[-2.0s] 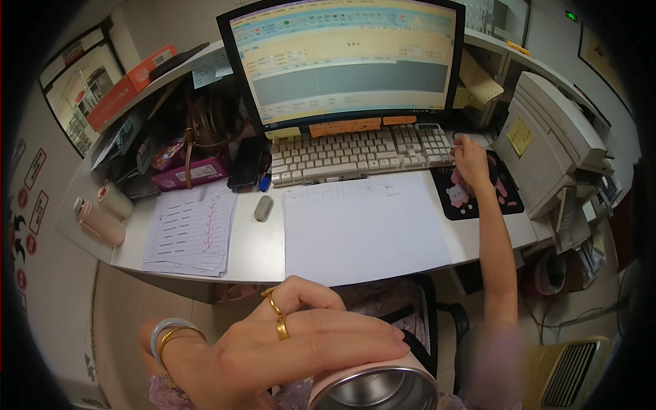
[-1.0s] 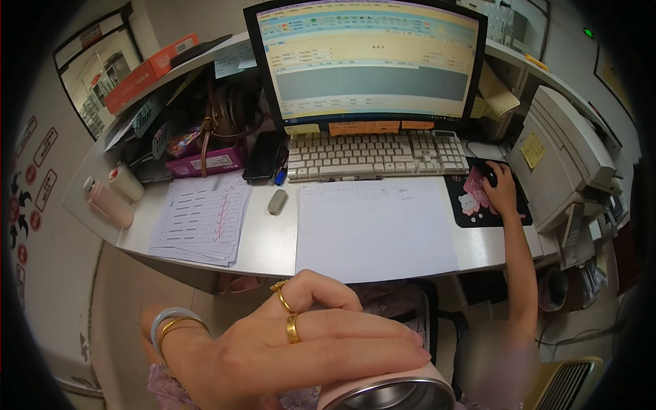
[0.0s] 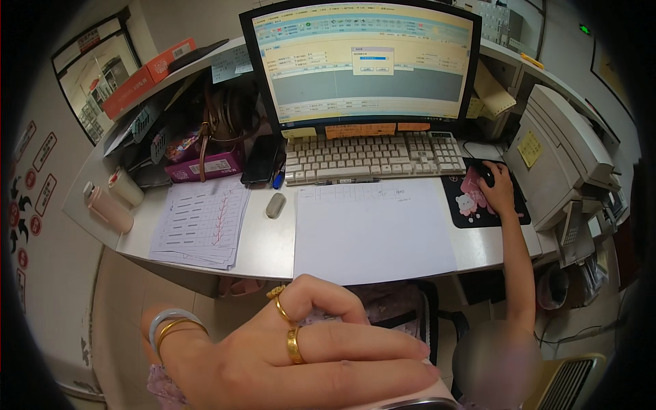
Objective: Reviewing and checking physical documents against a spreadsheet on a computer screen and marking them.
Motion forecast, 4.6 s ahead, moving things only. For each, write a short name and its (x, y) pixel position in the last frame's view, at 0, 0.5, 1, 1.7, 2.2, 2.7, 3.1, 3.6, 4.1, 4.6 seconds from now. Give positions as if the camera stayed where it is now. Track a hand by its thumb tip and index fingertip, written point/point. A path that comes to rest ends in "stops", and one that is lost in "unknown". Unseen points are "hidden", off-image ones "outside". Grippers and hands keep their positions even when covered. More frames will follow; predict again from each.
pink steel-lined thermos cup lid: (415, 399) (435, 397) (443, 399) (432, 391) (400, 383) (391, 375) (400, 387) (434, 394) (450, 392) (451, 380)
left hand: outside/(430, 375) outside/(427, 378) outside/(437, 386) outside/(439, 393) outside/(432, 364) outside/(411, 358) outside/(439, 360) outside/(447, 377) outside/(444, 385) outside/(454, 385)

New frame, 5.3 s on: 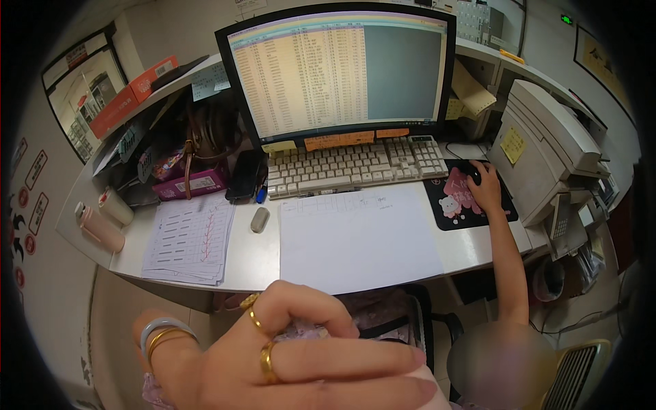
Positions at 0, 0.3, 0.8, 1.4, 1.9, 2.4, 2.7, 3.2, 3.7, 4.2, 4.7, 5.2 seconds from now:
pink steel-lined thermos cup lid: (433, 392) (397, 391) (384, 386) (384, 393) (383, 399) (386, 406) (417, 403) (427, 399) (416, 398) (424, 408) (388, 397) (383, 392)
left hand: outside/(425, 387) outside/(427, 363) outside/(376, 356) outside/(404, 357) outside/(373, 365) outside/(421, 383) outside/(424, 385) outside/(423, 399) outside/(407, 401) outside outside/(419, 361) outside/(385, 376)

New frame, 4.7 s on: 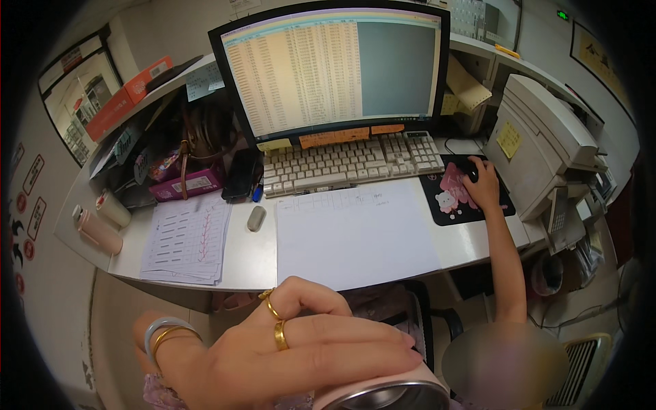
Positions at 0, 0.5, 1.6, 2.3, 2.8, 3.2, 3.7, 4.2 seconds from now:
pink steel-lined thermos cup lid: (383, 393) (378, 387) (409, 394) (423, 400) outside outside (353, 375) (355, 364)
left hand: outside/(413, 356) outside/(381, 371) outside/(414, 368) outside/(388, 378) outside outside outside/(355, 321) (341, 403)/(355, 311)

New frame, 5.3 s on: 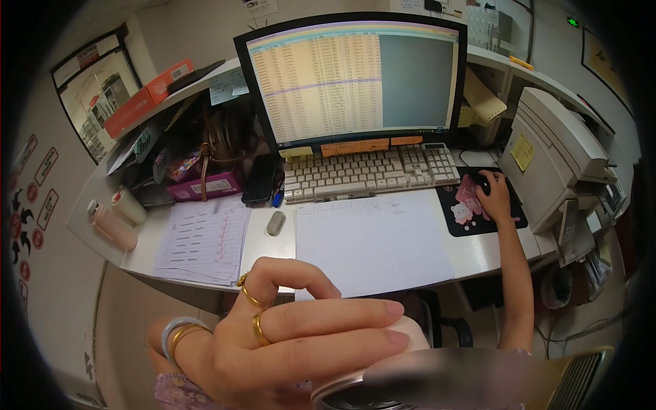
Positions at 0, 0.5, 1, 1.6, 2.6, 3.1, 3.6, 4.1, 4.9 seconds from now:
pink steel-lined thermos cup lid: (377, 371) (415, 387) (430, 392) hidden (260, 268) (205, 265) (94, 244) (90, 212) (92, 207)
black computer mouse: (484, 183) (484, 183) (483, 184) (479, 182) (486, 182) (490, 182) (489, 179) (496, 189) (495, 190)
left hand: (380, 381)/(365, 348) outside/(409, 384) outside unknown
right hand: (476, 189)/(479, 172) (476, 188)/(480, 172) (475, 190)/(479, 173) (471, 189)/(475, 173) (478, 187)/(481, 171) (484, 187)/(485, 171) (488, 185)/(489, 169) (492, 198)/(494, 180) (496, 198)/(496, 181)

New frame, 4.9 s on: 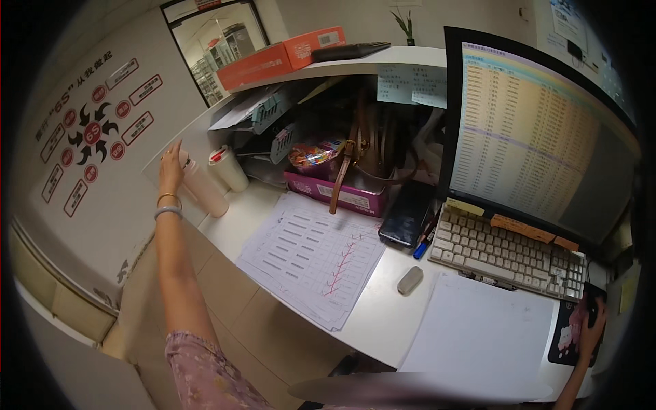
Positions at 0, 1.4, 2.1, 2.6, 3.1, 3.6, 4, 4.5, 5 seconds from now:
pink steel-lined thermos cup lid: (183, 162) (192, 183) stops
left hand: (172, 160)/(177, 139) (442, 272)/(456, 247) (436, 272)/(447, 242) (435, 269)/(447, 237) stops
right hand: (588, 316)/(596, 299) (583, 312)/(594, 293) stops

